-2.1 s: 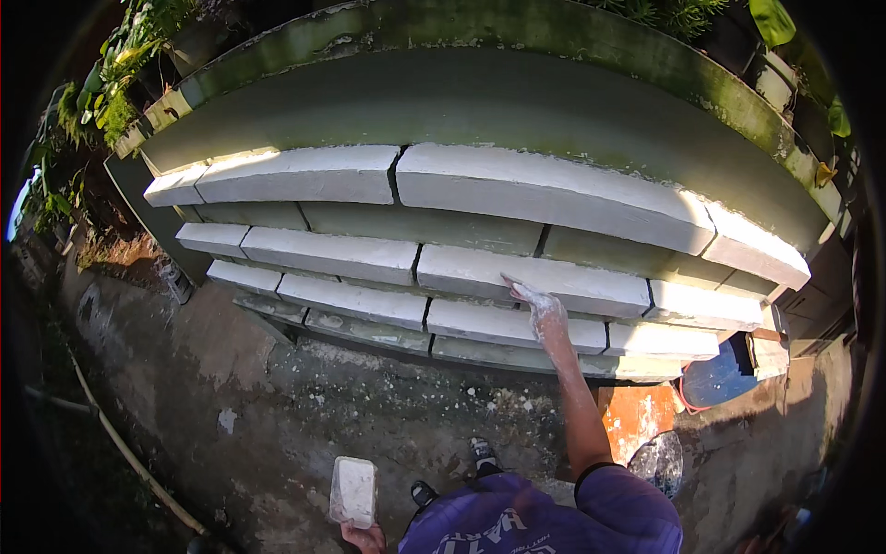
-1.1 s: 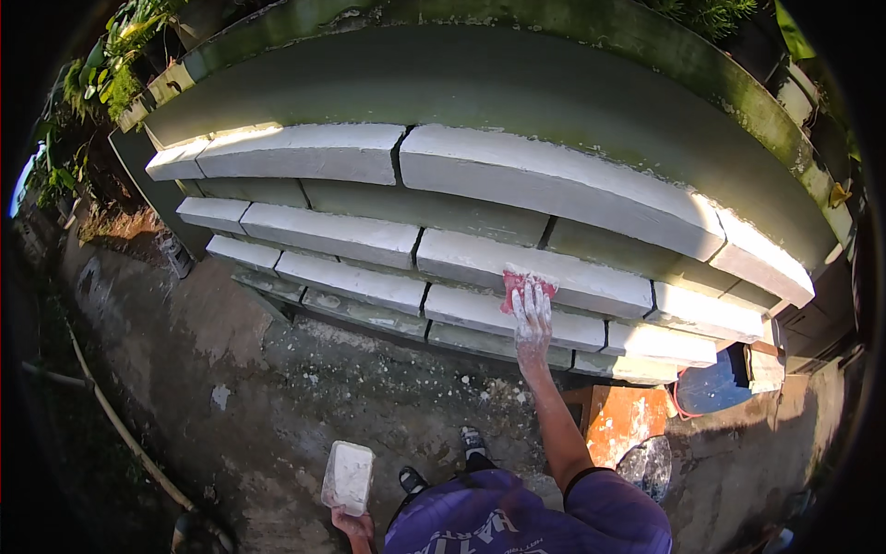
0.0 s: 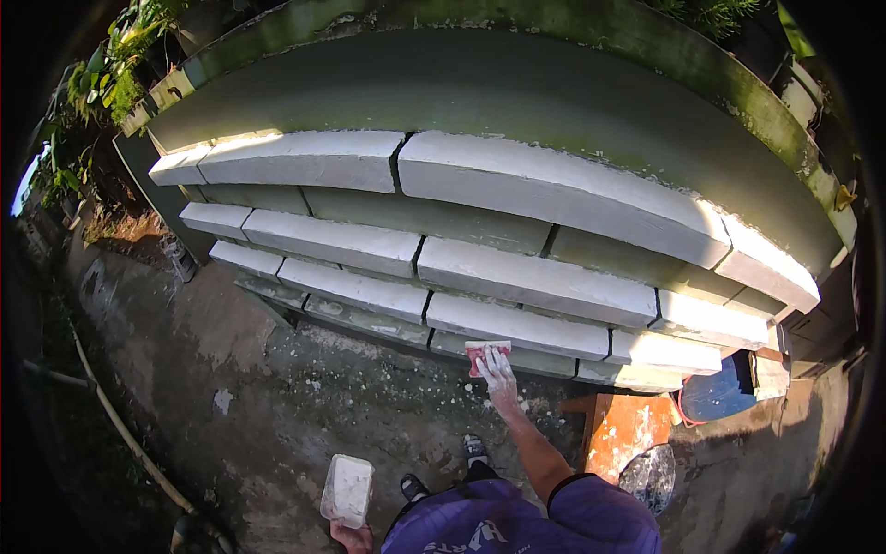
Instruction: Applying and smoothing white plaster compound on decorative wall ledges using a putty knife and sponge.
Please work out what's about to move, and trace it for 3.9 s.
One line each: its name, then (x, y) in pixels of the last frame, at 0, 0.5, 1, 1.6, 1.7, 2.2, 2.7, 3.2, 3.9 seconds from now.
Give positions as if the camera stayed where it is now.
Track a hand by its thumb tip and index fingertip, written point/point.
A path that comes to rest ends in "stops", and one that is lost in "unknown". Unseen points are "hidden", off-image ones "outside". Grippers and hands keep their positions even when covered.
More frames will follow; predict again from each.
white plastic plaster tub: (347, 490) (345, 482) (383, 452) (466, 457) (483, 455) (558, 443) (573, 437) (542, 429) (521, 424)
red plastic putty scraper: (487, 356) (482, 324) (536, 466) (534, 459) (541, 445) (588, 418) (593, 423) (560, 426) (564, 426)
left hand: (335, 518)/(329, 497) (332, 503)/(328, 482) (353, 469)/(359, 445) (431, 455)/(438, 434) (448, 452)/(454, 431) (530, 435)/(529, 418) (550, 418)/(552, 404) (526, 406)/(532, 392) (493, 403)/(505, 393)
right hand: (491, 372)/(480, 355) (482, 348)/(471, 332) (541, 472)/(542, 466) (554, 462)/(566, 440) (555, 449)/(566, 421) (599, 420)/(593, 407) (603, 409)/(595, 394) (573, 410)/(569, 393) (582, 416)/(581, 401)

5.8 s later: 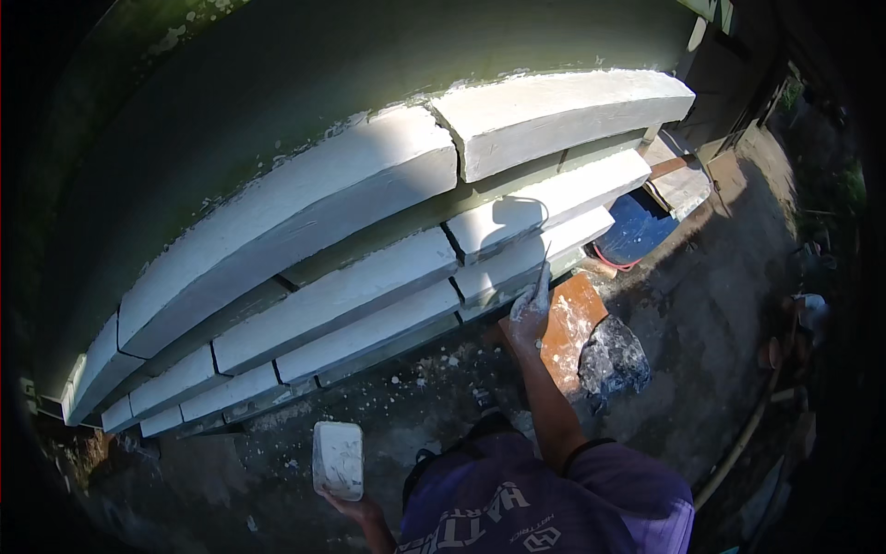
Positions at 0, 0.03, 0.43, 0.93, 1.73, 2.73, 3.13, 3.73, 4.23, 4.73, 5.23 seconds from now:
white plastic plaster tub: (338, 460) (339, 457) (343, 462) (349, 467) (352, 470) (337, 472) (335, 473) (350, 476) (358, 485) (345, 472) (344, 493)
red plastic putty scraper: (541, 281) (557, 269) (492, 306) (480, 289) (509, 280) (483, 272) (528, 239) (510, 263) (530, 266) (355, 454) (342, 497)
right hand: (533, 286)/(547, 265) (544, 278)/(561, 257) (500, 319)/(495, 294) (484, 312)/(484, 281) (513, 302)/(513, 279) (496, 291)/(482, 265) (528, 261)/(517, 239) (500, 275)/(509, 257) (523, 264)/(533, 248) (362, 446)/(331, 429) (347, 489)/(337, 477)

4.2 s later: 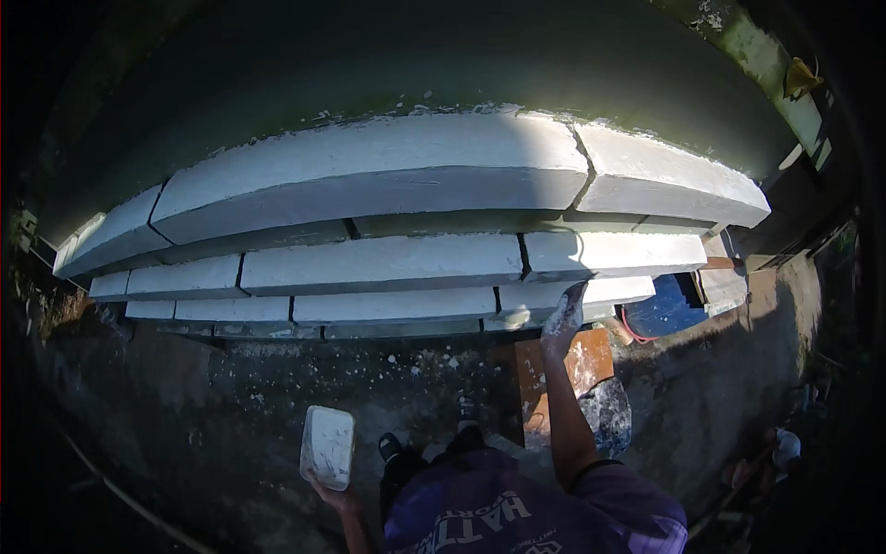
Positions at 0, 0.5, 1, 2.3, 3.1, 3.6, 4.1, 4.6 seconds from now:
white plastic plaster tub: (328, 446) (329, 431) (321, 451) (347, 431) (405, 413) (461, 390) (437, 383) (400, 396)
red plastic putty scraper: (572, 301) (358, 418) (317, 454) (359, 404) (453, 404) (601, 376) (678, 319) (693, 289)
left hand: (306, 476)/(310, 456) (290, 443)/(293, 419) (279, 441)/(293, 421) (301, 415)/(318, 395) (364, 400)/(383, 384) (414, 380)/(431, 366) (394, 389)/(404, 371) (364, 409)/(372, 399)
right hand: (567, 296)/(580, 285) (368, 412)/(343, 386) (328, 449)/(321, 433) (374, 403)/(379, 381) (470, 409)/(473, 397) (605, 396)/(613, 378) (682, 331)/(681, 322) (692, 289)/(696, 288)

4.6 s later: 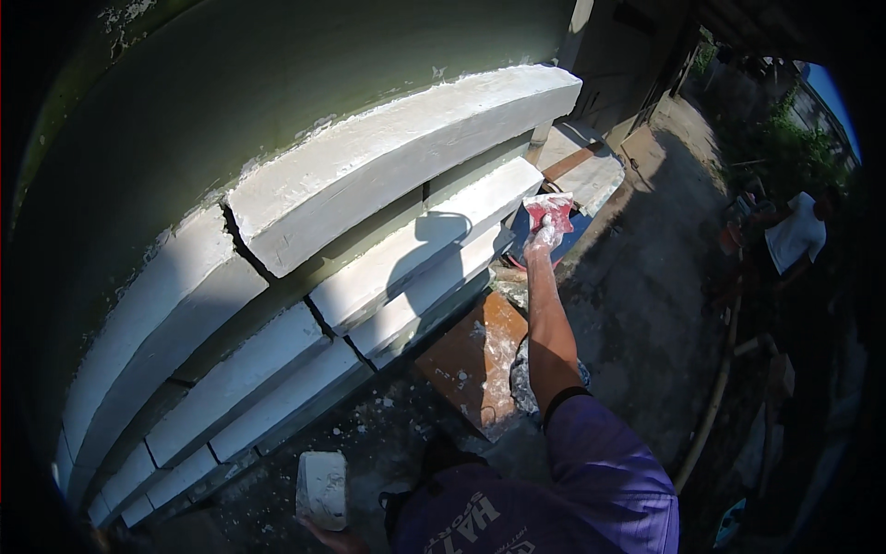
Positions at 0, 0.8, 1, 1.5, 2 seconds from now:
red plastic putty scraper: (548, 213) (551, 209) (533, 197) (465, 280) (494, 212)
right hand: (545, 215)/(551, 209) (544, 220)/(550, 208) (522, 212)/(529, 195) (473, 300)/(469, 286) (506, 236)/(503, 208)

